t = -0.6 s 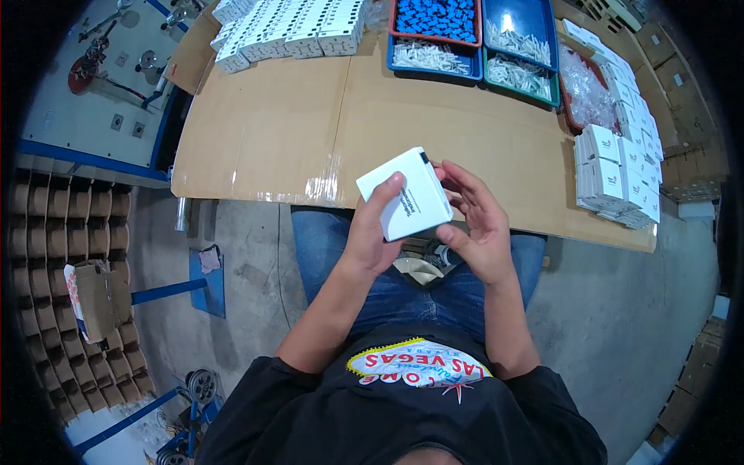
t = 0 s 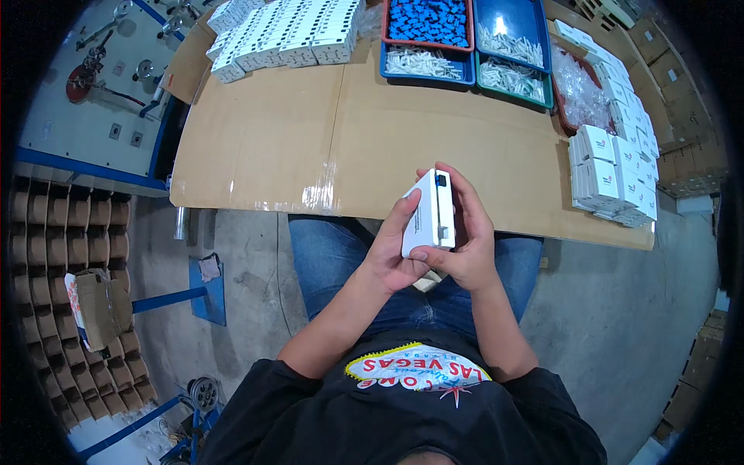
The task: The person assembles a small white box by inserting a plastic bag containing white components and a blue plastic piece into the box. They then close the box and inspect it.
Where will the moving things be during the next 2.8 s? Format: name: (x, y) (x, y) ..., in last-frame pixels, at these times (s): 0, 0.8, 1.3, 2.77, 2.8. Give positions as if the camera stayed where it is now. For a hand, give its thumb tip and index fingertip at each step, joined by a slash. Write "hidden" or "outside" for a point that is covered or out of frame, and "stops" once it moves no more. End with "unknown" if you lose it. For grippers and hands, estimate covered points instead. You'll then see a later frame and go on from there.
small white printed box: (428, 213) (423, 200) (422, 198) (408, 203) (410, 207)
left hand: (404, 187)/(439, 189) (399, 184)/(428, 182) (389, 193)/(429, 185) (421, 221)/(420, 188) (424, 224)/(424, 192)
right hand: (412, 257)/(442, 163) (422, 210)/(442, 168) (428, 213)/(438, 176) (444, 216)/(456, 163) (444, 218)/(453, 167)

